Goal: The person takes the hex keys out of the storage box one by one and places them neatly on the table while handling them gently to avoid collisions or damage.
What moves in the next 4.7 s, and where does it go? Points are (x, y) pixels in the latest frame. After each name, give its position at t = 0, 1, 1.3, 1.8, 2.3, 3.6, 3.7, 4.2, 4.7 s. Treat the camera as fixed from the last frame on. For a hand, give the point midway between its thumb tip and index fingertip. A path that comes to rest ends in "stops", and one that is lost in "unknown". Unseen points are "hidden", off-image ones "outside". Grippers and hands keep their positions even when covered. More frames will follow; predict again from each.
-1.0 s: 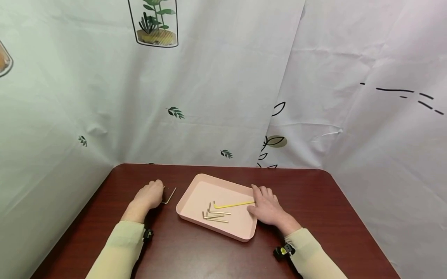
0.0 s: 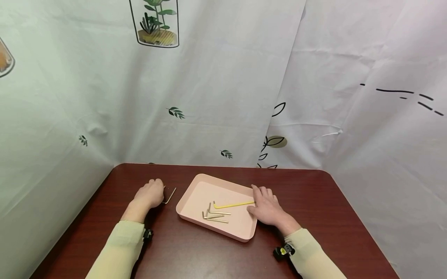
left hand: (155, 189) (163, 186) (166, 187) (170, 187) (175, 188) (194, 194) (195, 196) (200, 203) (207, 205)

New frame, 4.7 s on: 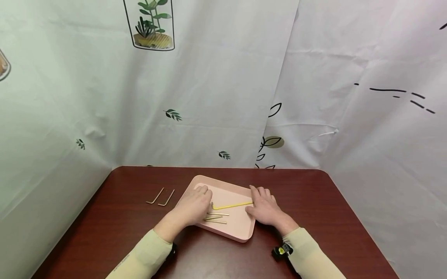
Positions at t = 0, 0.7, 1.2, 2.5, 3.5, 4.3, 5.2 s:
left hand: (205, 206) (208, 209) (207, 211) (210, 217) (212, 217) (213, 215) (212, 212)

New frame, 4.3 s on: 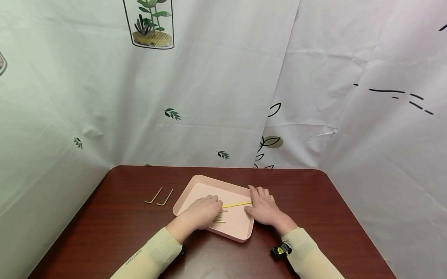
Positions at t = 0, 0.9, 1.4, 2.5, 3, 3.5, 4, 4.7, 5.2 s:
long brass hex key: (222, 212) (221, 210) (216, 205) (204, 197) (197, 194) (188, 190) (182, 188) (173, 186) (167, 185)
left hand: (211, 214) (211, 212) (206, 209) (195, 201) (186, 196) (179, 193) (171, 193) (162, 192) (155, 193)

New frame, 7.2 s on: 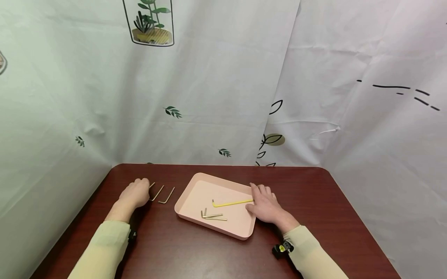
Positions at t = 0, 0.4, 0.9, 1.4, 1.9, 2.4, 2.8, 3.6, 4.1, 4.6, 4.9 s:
left hand: (138, 192) (139, 192) (139, 192) (140, 190) (149, 187) (159, 186) (165, 185) (177, 188) (185, 191) (193, 194) (196, 199)

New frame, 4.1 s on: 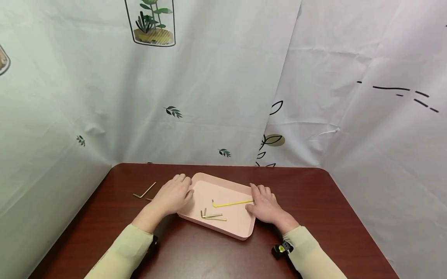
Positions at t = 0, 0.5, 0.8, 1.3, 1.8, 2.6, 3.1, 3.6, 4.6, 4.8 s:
left hand: (185, 191) (193, 194) (196, 199) (202, 205) (206, 209) (208, 212) stops

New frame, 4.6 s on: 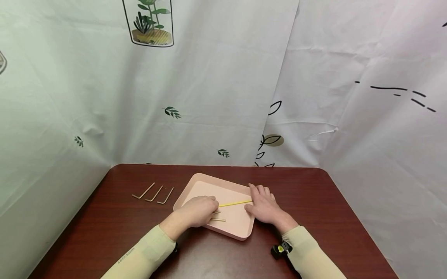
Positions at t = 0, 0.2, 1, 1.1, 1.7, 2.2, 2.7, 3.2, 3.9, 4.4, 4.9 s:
short brass hex key: (216, 213) (216, 213) (216, 211) (216, 211) (216, 210) (213, 207) (209, 203) (202, 198) (196, 193) (189, 188) (180, 185)
left hand: (207, 216) (207, 216) (209, 214) (209, 214) (208, 214) (203, 212) (198, 208) (194, 202) (186, 197) (179, 194) (171, 191)

